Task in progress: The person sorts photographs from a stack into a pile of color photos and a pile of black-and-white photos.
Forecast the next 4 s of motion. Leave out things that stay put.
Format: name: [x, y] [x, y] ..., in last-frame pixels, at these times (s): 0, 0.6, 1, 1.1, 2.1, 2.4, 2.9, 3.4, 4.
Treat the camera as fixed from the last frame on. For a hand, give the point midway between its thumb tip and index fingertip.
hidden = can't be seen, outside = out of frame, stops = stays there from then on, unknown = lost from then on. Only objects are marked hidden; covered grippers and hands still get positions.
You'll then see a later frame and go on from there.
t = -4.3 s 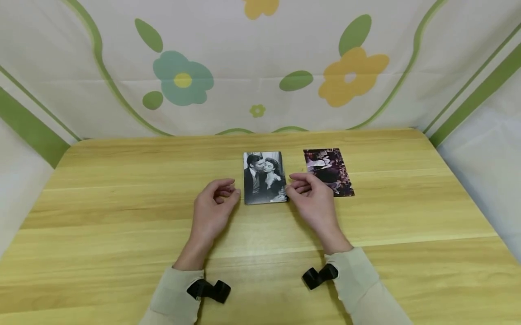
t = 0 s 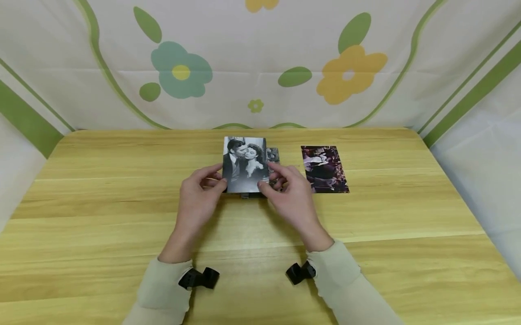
black-and-white couple portrait photo: [246, 164] [196, 169] [194, 172] stops
left hand: [222, 174] [171, 177] [169, 180] [169, 182] [170, 184] [171, 177] [203, 174] [232, 179] [237, 184]
right hand: [262, 174] [214, 182] [211, 185] [210, 186] [209, 185] [205, 186] [224, 176] [280, 170] [282, 173]

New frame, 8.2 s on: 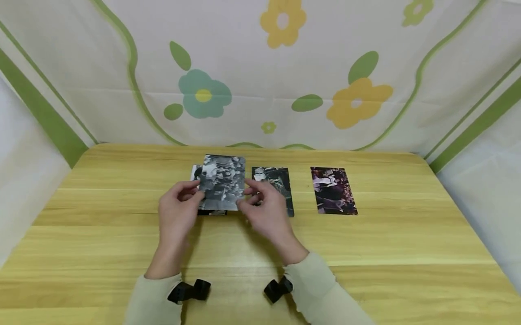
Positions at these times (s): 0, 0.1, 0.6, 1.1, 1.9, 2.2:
black-and-white crowd photo: [222, 182] [212, 183] [207, 190] stops
left hand: [199, 188] [190, 188] [183, 197] [184, 197] [192, 188] [224, 192]
right hand: [240, 192] [231, 193] [222, 200] [221, 198] [237, 191] [274, 187]

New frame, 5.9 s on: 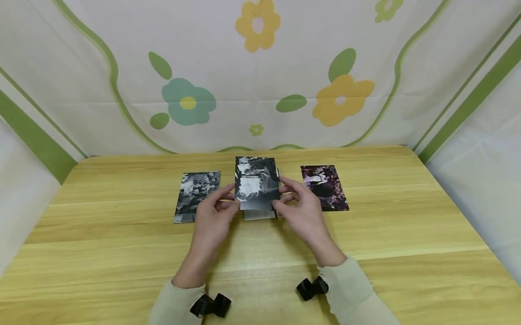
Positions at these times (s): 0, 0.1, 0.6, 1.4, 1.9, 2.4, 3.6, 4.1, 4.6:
dark black-and-white photo with white patch: [257, 183] [257, 183] [246, 184] [193, 185] [197, 194] stops
left hand: [236, 195] [236, 195] [224, 197] [168, 193] [173, 202] [176, 206] [221, 196] [241, 203] [245, 205]
right hand: [277, 190] [277, 190] [265, 193] [210, 195] [212, 203] [213, 205] [250, 189] [293, 188] [288, 193]

